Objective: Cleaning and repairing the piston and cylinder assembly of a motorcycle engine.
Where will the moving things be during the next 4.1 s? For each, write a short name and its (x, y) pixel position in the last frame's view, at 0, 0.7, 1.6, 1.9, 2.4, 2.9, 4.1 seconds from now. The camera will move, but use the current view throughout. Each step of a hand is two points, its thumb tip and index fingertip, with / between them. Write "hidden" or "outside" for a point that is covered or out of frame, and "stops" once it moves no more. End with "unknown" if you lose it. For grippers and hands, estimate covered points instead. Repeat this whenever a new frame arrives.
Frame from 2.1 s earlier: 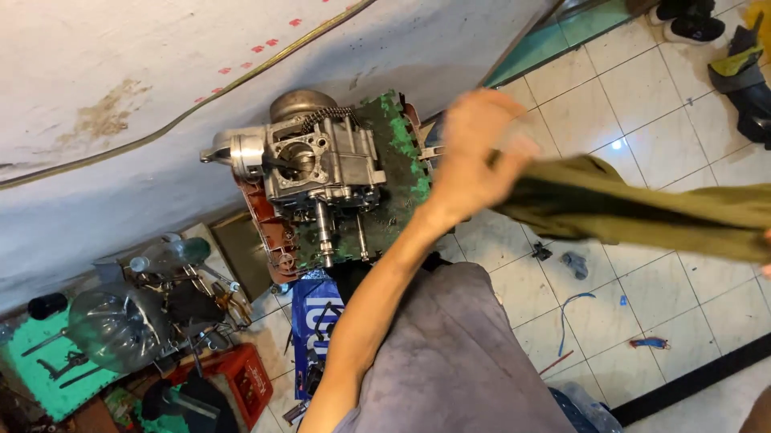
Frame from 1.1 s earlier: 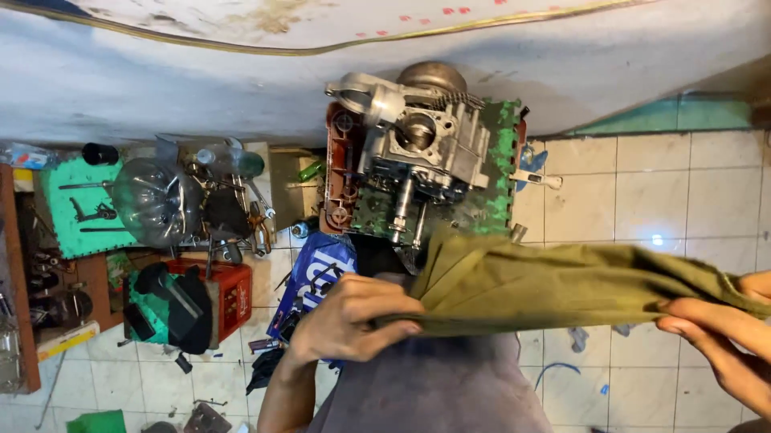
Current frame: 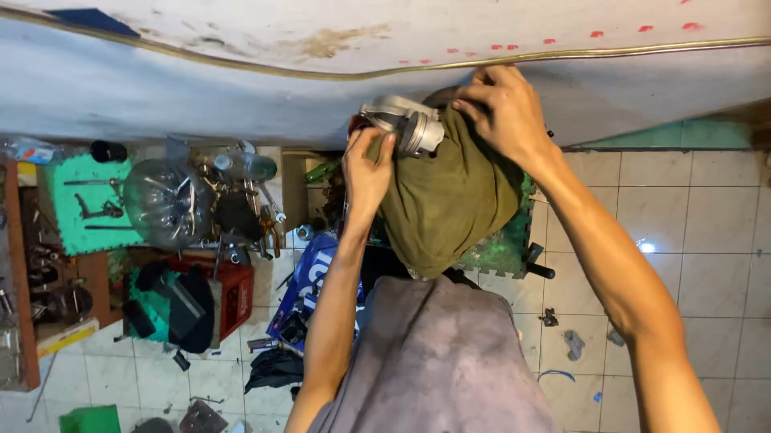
olive green cloth: (446, 198) (450, 193) (454, 204) (457, 207) (461, 202) (464, 206) (484, 206)
motorcycle engine crankcase: (443, 162) (443, 162) (443, 162) (443, 162) (443, 162) (443, 162) (484, 176)
silver piston: (420, 133) (420, 133) (448, 134) (442, 131) (446, 131) (451, 137) (481, 155)
left hand: (393, 141)/(388, 139) (395, 139)/(396, 134) (429, 157)/(438, 116) (442, 149)/(441, 108) (435, 132)/(434, 110) (436, 138)/(429, 113) (460, 192)/(435, 147)
right hand: (463, 104)/(465, 92) (472, 104)/(480, 94) (452, 122)/(448, 106) (454, 130)/(442, 105) (462, 136)/(456, 107) (461, 129)/(450, 105) (523, 143)/(528, 133)

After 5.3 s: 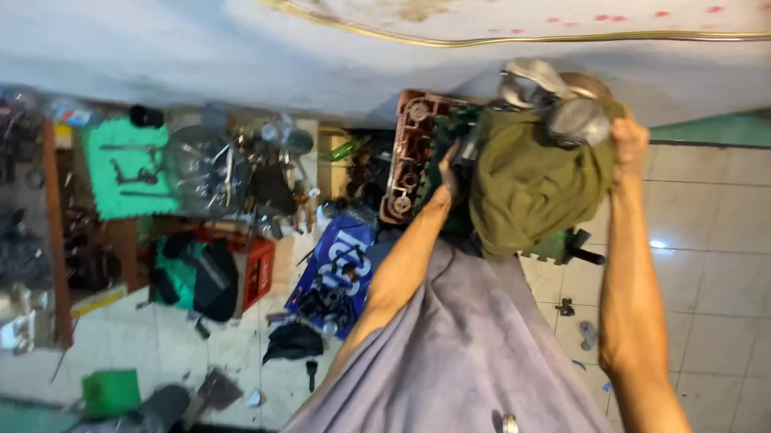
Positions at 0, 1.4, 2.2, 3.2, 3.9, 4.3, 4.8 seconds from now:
motorcycle engine crankcase: (530, 162) (515, 176) (523, 167) (522, 181) stops
silver piston: (576, 121) (616, 166) (613, 163) (622, 165) (627, 184) (612, 204) (605, 205)
left hand: (451, 147)/(477, 144) (464, 126)/(477, 138) (482, 108)/(484, 130) (463, 117)/(458, 119) (459, 131)/(456, 133) (432, 138)/(430, 139) (426, 140)/(424, 142)
right hand: (611, 146)/(606, 146) (594, 186)/(572, 177) (606, 195)/(583, 182) (624, 177)/(651, 160) (618, 194)/(645, 184) (588, 208)/(620, 209) (578, 206)/(610, 217)

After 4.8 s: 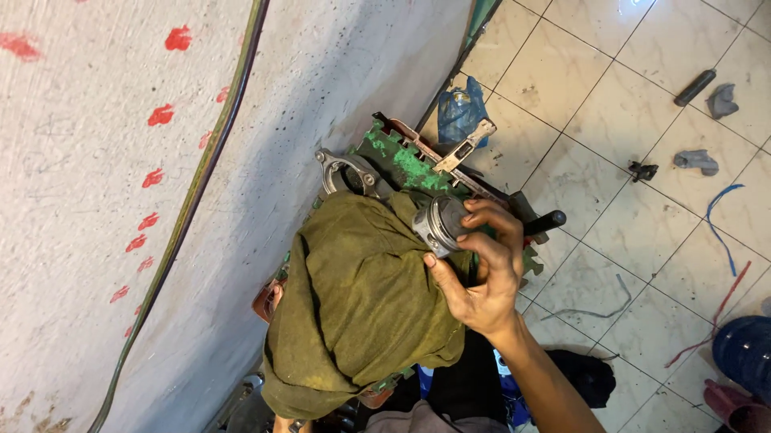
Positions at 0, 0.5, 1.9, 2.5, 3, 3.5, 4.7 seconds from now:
olive green cloth: (361, 301) (361, 301) (373, 277) (373, 279) (397, 309) (369, 289) (343, 288)
motorcycle engine crankcase: (361, 289) (361, 289) (361, 276) (363, 281) (387, 316) (390, 298) (359, 289)
silver piston: (443, 225) (447, 220) (406, 163) (396, 167) (382, 187) (273, 262) (305, 358)
left hand: (308, 280)/(314, 277) (317, 293)/(326, 288) (287, 306)/(309, 290) (290, 324)/(312, 304) (339, 371)/(361, 341) (484, 388)/(469, 370) (448, 350)/(425, 330)
right hand: (427, 257)/(461, 240) (441, 253)/(474, 226) (436, 218)/(418, 201) (426, 212)/(411, 206) (424, 216)/(405, 211) (291, 255)/(296, 264) (273, 313)/(287, 313)

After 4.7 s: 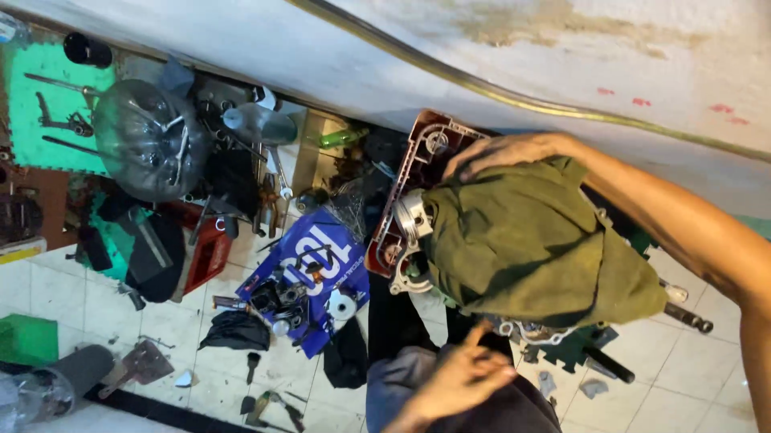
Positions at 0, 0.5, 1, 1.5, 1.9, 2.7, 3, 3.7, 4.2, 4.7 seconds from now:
olive green cloth: (530, 247) (536, 240) (547, 233) (571, 234) (571, 234) (571, 234) (571, 234) (571, 234) (571, 234) hidden
motorcycle engine crankcase: (524, 259) (529, 254) (544, 246) (565, 253) (565, 253) (565, 253) (565, 253) (565, 253) (565, 253) hidden
silver piston: (413, 215) (429, 214) (436, 220) (452, 212) (453, 222) (448, 233) (428, 234) (464, 276) (464, 276) hidden
left hand: (503, 357)/(475, 318) (410, 224)/(408, 200) (424, 232)/(427, 200) (439, 233)/(443, 196) (443, 240)/(452, 200) (466, 256)/(448, 212) (454, 260)/(438, 208) (360, 267)/(365, 267) (337, 280)/(334, 279) (349, 308)/(349, 302)
right hand: (466, 175)/(447, 181) (472, 163)/(457, 167) (529, 119)/(495, 136) (652, 316)/(651, 292) (454, 292)/(461, 284) (434, 292)/(440, 287) (427, 295)/(431, 289) (355, 279)/(357, 272) (393, 287)/(396, 279) (323, 177)/(328, 174)

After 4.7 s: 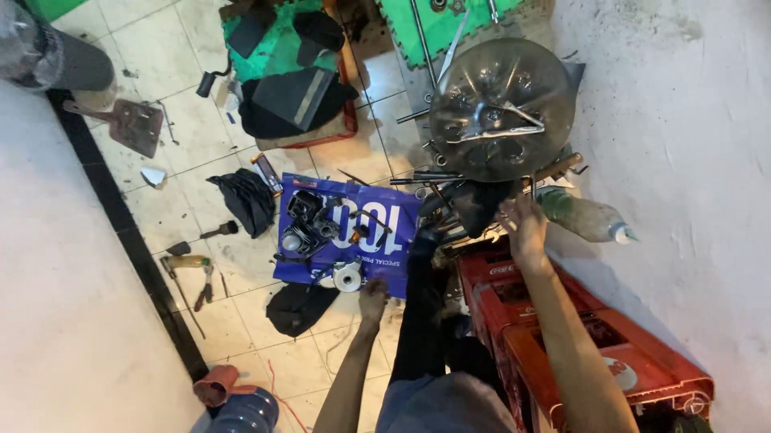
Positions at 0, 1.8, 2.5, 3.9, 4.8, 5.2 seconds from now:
clear plastic bowl holding tools: (504, 108) (488, 100) (461, 103) (447, 105) (437, 141) (437, 141)
thin metal pick tool: hidden hidden hidden (426, 212) (483, 261) (513, 327)
left hand: (386, 282)/(389, 277) (402, 205)/(401, 201) (438, 125)/(440, 114) (413, 221)/(411, 220) (443, 251)/(444, 246) (497, 321)/(491, 311)
right hand: (520, 200)/(514, 195) (563, 77)/(542, 73) (531, 112)/(534, 87) (492, 132)/(509, 114) (493, 272)/(496, 261) (525, 336)/(533, 328)

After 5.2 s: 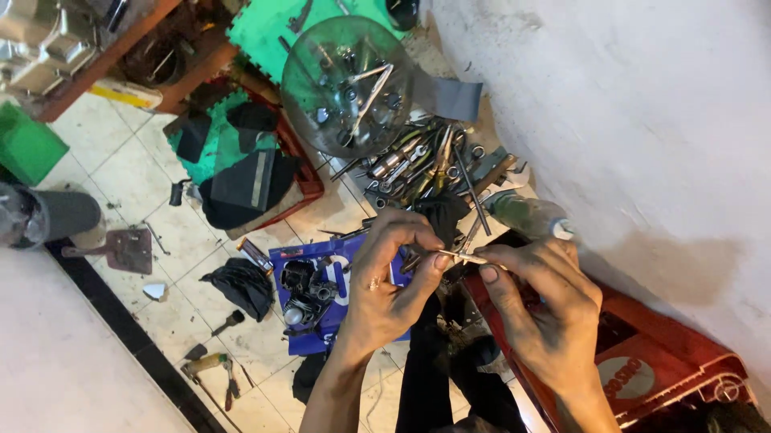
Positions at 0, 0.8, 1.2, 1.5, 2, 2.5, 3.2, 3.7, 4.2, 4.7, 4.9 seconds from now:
clear plastic bowl holding tools: (347, 87) (347, 87) (347, 87) (347, 87) (347, 87) (353, 72) (289, 164) (289, 277) (294, 278) (290, 177) (283, 133)
thin metal pick tool: (467, 257) (459, 266) (411, 296) (392, 257) hidden hidden hidden hidden hidden hidden hidden
left hand: (445, 255)/(433, 243) (422, 274)/(416, 268) (391, 313)/(386, 312) (383, 269)/(379, 273) (385, 186)/(382, 186) (316, 155)/(319, 152) (276, 248)/(257, 235) (294, 355)/(276, 339) (302, 362)/(280, 340) (288, 275)/(263, 258) (278, 229)/(259, 214)
right hand: (487, 268)/(493, 252) (470, 273)/(468, 266) (455, 259)/(446, 278) (454, 276)/(448, 278) (455, 291)/(450, 287) (458, 289)/(454, 286) (448, 233)/(444, 229) (419, 177)/(422, 164) (426, 185)/(426, 144) (445, 258)/(449, 240) (454, 255)/(461, 240)

